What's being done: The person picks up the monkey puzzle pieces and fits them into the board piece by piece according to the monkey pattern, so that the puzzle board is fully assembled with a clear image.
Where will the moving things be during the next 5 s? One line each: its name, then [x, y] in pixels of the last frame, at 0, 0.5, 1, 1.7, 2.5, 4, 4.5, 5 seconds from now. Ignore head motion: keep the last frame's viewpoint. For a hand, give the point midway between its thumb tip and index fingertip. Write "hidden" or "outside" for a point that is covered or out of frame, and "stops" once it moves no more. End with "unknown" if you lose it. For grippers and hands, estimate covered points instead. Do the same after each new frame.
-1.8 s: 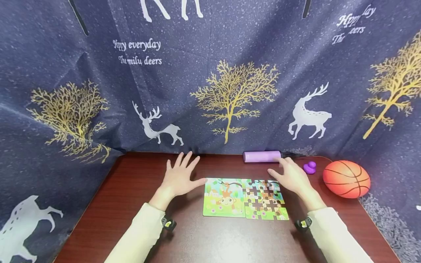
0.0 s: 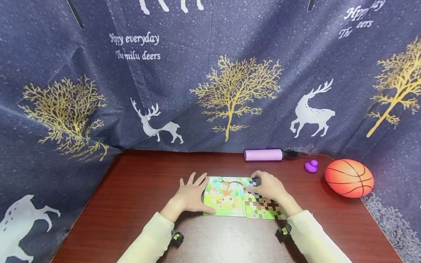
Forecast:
leafy corner puzzle piece: [248, 182] [248, 182] [248, 181] [246, 180] [234, 182] [213, 182] stops
right hand: [249, 184] [249, 184] [249, 183] [249, 179] [236, 182] [216, 183] stops

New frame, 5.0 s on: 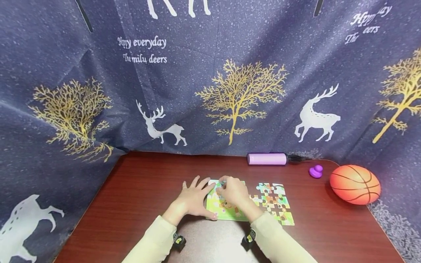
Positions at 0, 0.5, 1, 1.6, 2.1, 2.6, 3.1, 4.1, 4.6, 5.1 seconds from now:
blue edge puzzle piece with branch: [264, 188] [264, 188] [264, 188] [263, 187] [263, 187] [264, 187] [264, 186] [264, 186] [253, 185] [235, 186]
right hand: [217, 186] [217, 185] [245, 181] [266, 187] [265, 189] [265, 188] [265, 188] [270, 186] [258, 184] [240, 185]

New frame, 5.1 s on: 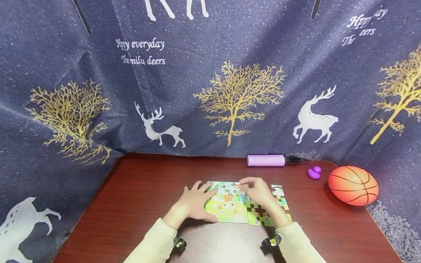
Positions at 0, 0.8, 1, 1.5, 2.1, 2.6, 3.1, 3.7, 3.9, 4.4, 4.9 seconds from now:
blue edge puzzle piece with branch: [234, 188] [225, 188] stops
left hand: [217, 204] [217, 204] [217, 204] [218, 203] [219, 203] [219, 204] [221, 204] [227, 207] [229, 207] stops
right hand: [239, 186] [231, 187] [231, 188] [231, 190] [230, 191] [232, 191] [259, 186] [278, 192] stops

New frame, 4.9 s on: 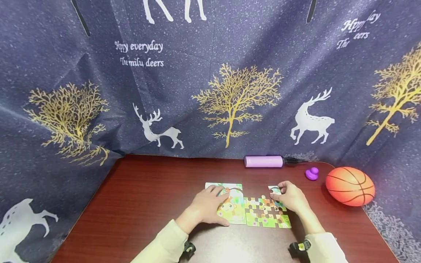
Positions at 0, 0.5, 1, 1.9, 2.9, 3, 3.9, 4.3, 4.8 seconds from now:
pale corner puzzle piece with branch: [274, 190] [274, 190] [273, 190] [255, 191] [235, 190] [235, 190] [235, 189] [235, 189] [237, 187]
right hand: [275, 192] [274, 191] [277, 189] [259, 189] [238, 189] [238, 189] [238, 190] [239, 187] [252, 196]

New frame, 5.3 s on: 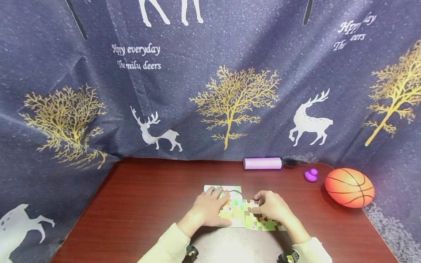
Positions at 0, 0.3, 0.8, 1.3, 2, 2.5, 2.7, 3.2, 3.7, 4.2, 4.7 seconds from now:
light green edge puzzle piece: [249, 205] [249, 205] [249, 204] [249, 204] [249, 204] [250, 204] [250, 203] [250, 197] [239, 193] [217, 195] [213, 197]
left hand: [230, 210] [230, 210] [222, 212] [214, 213] [213, 206] [213, 205] stops
right hand: [252, 207] [252, 207] [252, 207] [252, 207] [252, 206] [254, 205] [254, 205] [255, 200] [244, 195] [222, 198] [219, 197]

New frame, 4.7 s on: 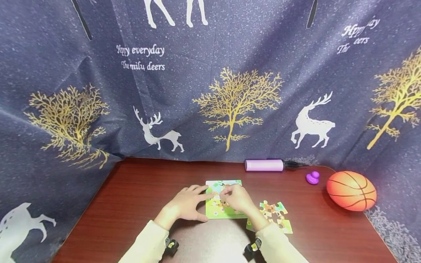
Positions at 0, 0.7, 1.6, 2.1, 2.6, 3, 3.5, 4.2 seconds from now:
right hand: [220, 198] [220, 201] [220, 201] [221, 200] [230, 194] [257, 199] [263, 209] [265, 210]

